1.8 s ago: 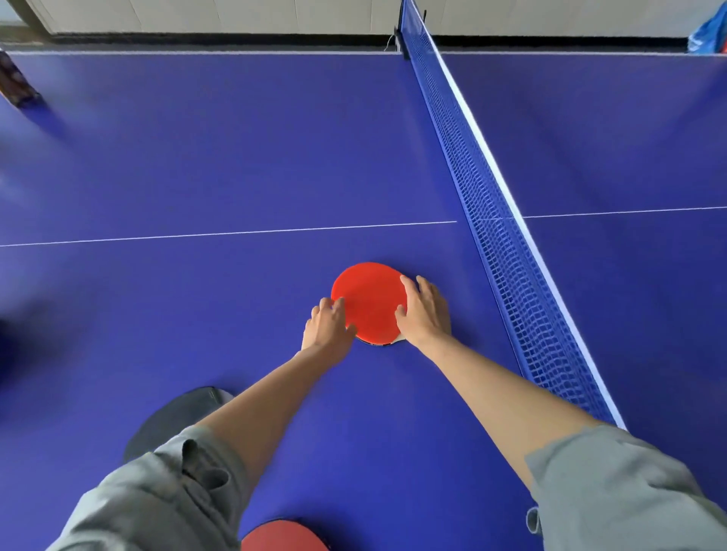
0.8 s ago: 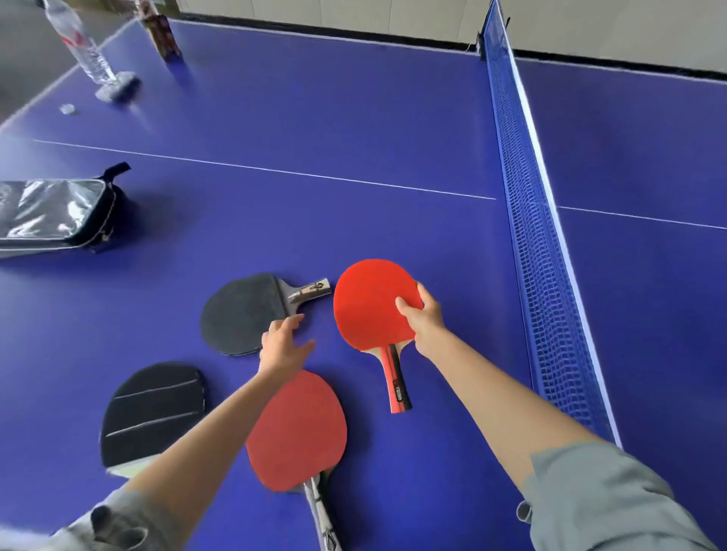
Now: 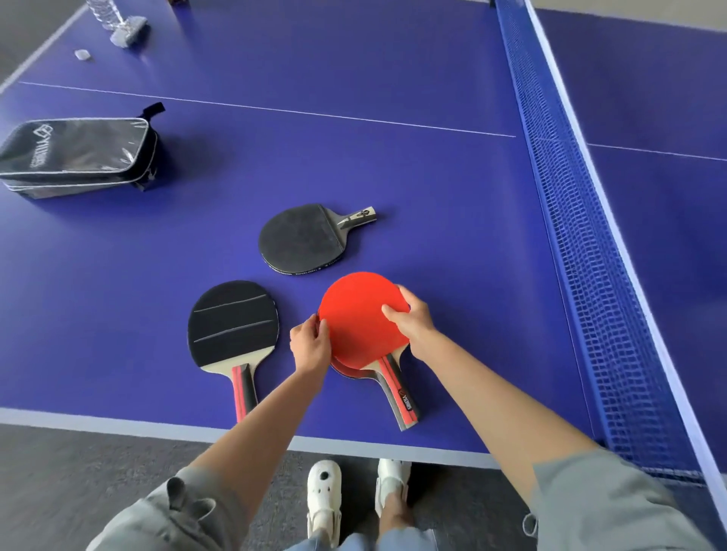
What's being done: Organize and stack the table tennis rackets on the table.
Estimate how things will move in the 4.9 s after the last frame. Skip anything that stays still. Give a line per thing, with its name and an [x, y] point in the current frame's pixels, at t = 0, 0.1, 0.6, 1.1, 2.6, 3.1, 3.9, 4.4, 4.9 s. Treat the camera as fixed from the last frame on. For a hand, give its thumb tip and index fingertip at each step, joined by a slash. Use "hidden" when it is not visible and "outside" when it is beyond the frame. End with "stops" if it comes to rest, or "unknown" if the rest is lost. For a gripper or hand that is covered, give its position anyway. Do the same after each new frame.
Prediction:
bright red racket with red-black handle: [367, 327] [364, 330] [363, 331] [402, 282] [410, 281] stops
dull red racket with gray handle: [354, 369] [354, 369] [359, 371] [390, 320] [375, 288] stops
black racket with gray handle: [309, 236] [309, 236] [309, 236] [309, 236] [311, 232] [329, 183] [296, 251] stops
black striped racket with red-black handle: [234, 332] [234, 332] [234, 332] [234, 332] [248, 304] [298, 258] [273, 305] hidden hidden
left hand: [322, 324]/[322, 338] [327, 328]/[328, 341] [326, 331]/[320, 321] [371, 270]/[363, 260] [268, 284]/[234, 263] [302, 234]/[286, 221] [262, 228]/[259, 223] [266, 231]/[260, 227] [260, 238]/[261, 243]
right hand: [383, 306]/[393, 285] [379, 307]/[389, 287] [379, 313]/[396, 301] [426, 270]/[437, 266] [302, 242]/[303, 194] [322, 181]/[340, 140] [308, 253]/[325, 260] [305, 254]/[331, 256] [317, 256]/[340, 244]

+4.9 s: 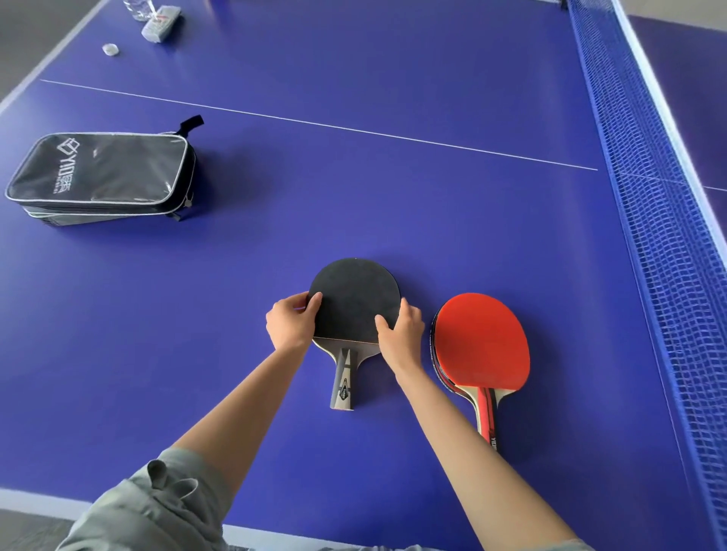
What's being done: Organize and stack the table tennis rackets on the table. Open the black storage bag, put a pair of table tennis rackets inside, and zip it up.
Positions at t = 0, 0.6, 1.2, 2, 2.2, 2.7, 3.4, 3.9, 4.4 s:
black racket with gray handle: [354, 308] [357, 317] [376, 315] stops
black zippered storage bag with white logo: [101, 173] [101, 173] [101, 173] [123, 176] [126, 178] [122, 243] [150, 351] stops
left hand: [315, 292]/[314, 294] [323, 305]/[315, 296] [249, 299]/[241, 279] [41, 181]/[44, 165] [49, 187]/[48, 168] [39, 257]/[34, 237] [126, 389]/[123, 345] [143, 401]/[142, 349] [106, 380]/[101, 341]
right hand: [379, 316]/[404, 299] [384, 327]/[411, 304] [303, 294]/[306, 265] [146, 176]/[160, 153] [147, 181]/[161, 160] [140, 262]/[158, 228] [229, 379]/[230, 348] [229, 392]/[227, 360] [229, 385]/[223, 359]

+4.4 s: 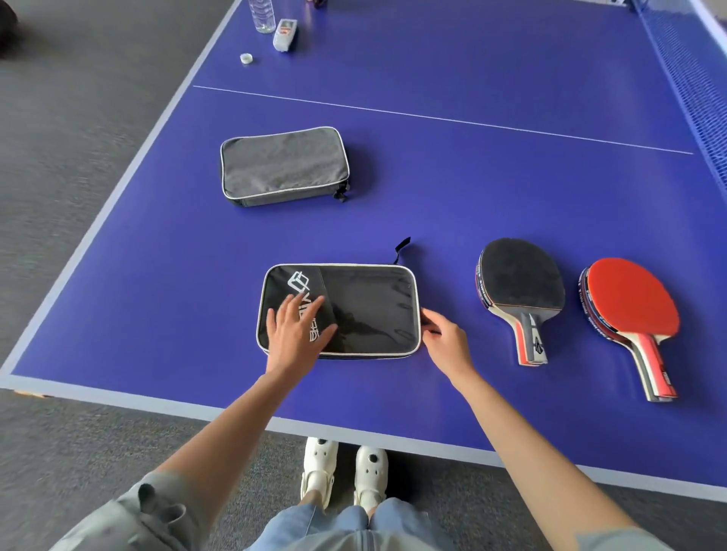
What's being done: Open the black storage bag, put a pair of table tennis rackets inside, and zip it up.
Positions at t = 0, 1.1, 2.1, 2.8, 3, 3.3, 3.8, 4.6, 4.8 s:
black zippered storage bag with white logo: [338, 310] [343, 302] [346, 304] [314, 315] stops
left hand: [337, 325]/[322, 295] [264, 349]/[277, 318] [290, 328]/[280, 296] [349, 371]/[367, 311] [347, 369]/[367, 312] [348, 370]/[363, 312] [347, 369]/[364, 314] [361, 365]/[359, 325] [360, 364]/[358, 326]
right hand: [429, 332]/[417, 312] [414, 305]/[422, 292] [425, 305]/[421, 305] [396, 336]/[395, 329] [395, 334]/[396, 328] [399, 337]/[399, 328] [392, 269]/[375, 271] [390, 281]/[391, 278] [384, 281]/[384, 277]

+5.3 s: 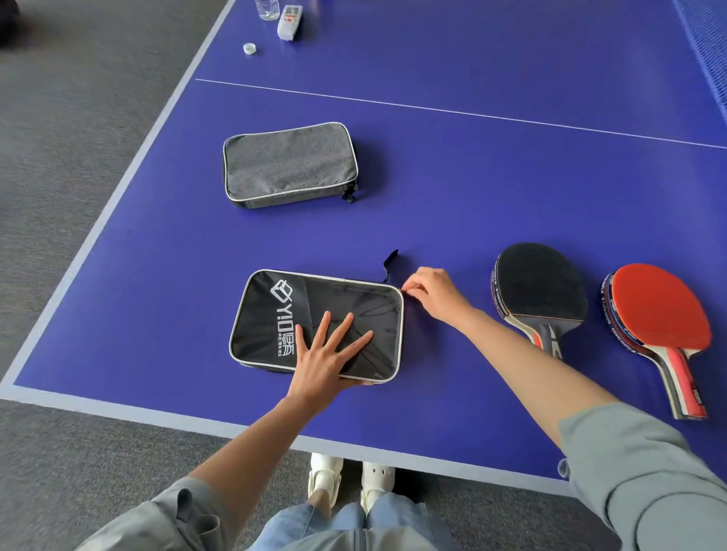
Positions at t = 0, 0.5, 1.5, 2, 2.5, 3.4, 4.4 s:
black zippered storage bag with white logo: [318, 325] [330, 321] [335, 319] [336, 315] [336, 331] stops
left hand: [370, 377]/[367, 336] [394, 361]/[381, 313] [376, 317]/[378, 287] [379, 306]/[376, 274] [359, 324]/[320, 296] [390, 329]/[379, 290] [351, 342]/[324, 311]
right hand: [411, 288]/[405, 291] [429, 344]/[422, 344] [436, 289]/[435, 296] [362, 387]/[359, 395] [423, 324]/[419, 329] [436, 348]/[435, 357] [399, 312]/[410, 299]

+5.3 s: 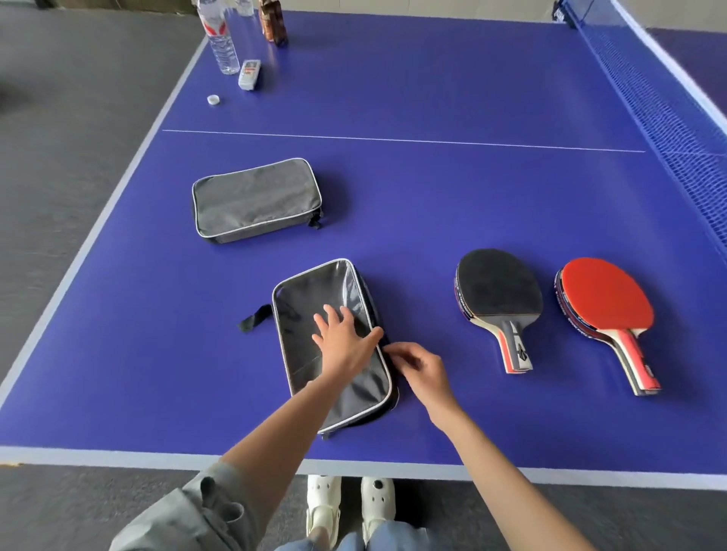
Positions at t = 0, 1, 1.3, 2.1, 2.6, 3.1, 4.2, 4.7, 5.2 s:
black racket with gray handle: [500, 290] [500, 290] [500, 290] [500, 290] [500, 290] [494, 289] [375, 306] [374, 311] [378, 316]
black zippered storage bag with white logo: [333, 347] [301, 347] [302, 345] [325, 340] stops
left hand: [378, 327]/[344, 306] [233, 341]/[239, 313] [267, 349]/[264, 338] [319, 350]/[310, 314] [423, 308]/[418, 286] [470, 292]/[462, 293] [348, 309]/[333, 293] [332, 305]/[318, 287] [265, 315]/[233, 299]
right hand: [395, 358]/[387, 352] [392, 359]/[368, 331] [412, 354]/[387, 324] [362, 356]/[368, 324] [472, 300]/[489, 276] [518, 290]/[530, 272] [399, 311]/[418, 289] [387, 315]/[408, 288] [361, 321]/[375, 292]

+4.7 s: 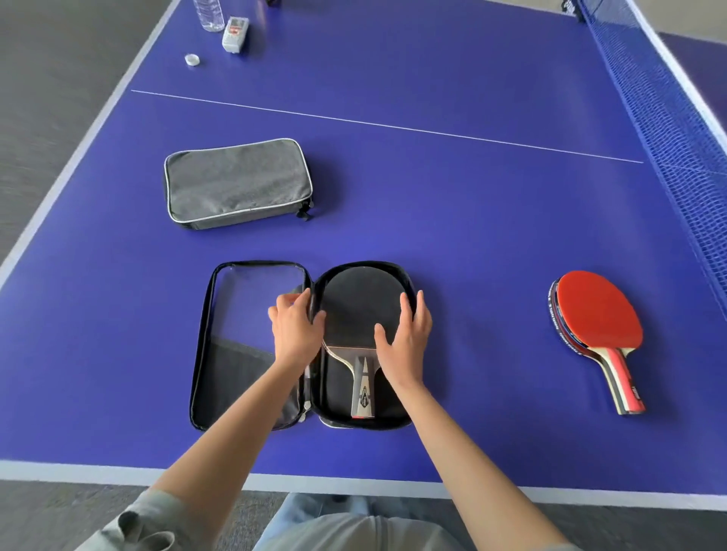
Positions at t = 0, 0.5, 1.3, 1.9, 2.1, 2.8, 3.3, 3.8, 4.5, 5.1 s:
black zippered storage bag with white logo: [309, 345] [313, 347] [357, 347] [374, 344] [378, 345] [389, 338] [395, 341] [396, 342] [386, 325] [382, 306]
left hand: [319, 310]/[305, 289] [245, 316]/[209, 296] [328, 280]/[344, 262] [401, 340]/[390, 303] [406, 339]/[392, 303] [397, 327]/[387, 283] [291, 364]/[315, 334] [313, 349]/[320, 327] [285, 341]/[289, 345] [309, 370]/[310, 371]
right hand: [379, 323]/[402, 295] [350, 329]/[366, 297] [363, 285]/[353, 274] [415, 311]/[417, 307] [419, 311]/[425, 295] [403, 318]/[404, 292] [348, 355]/[343, 319] [349, 352]/[345, 318] [341, 318]/[342, 290] [336, 313]/[336, 305]

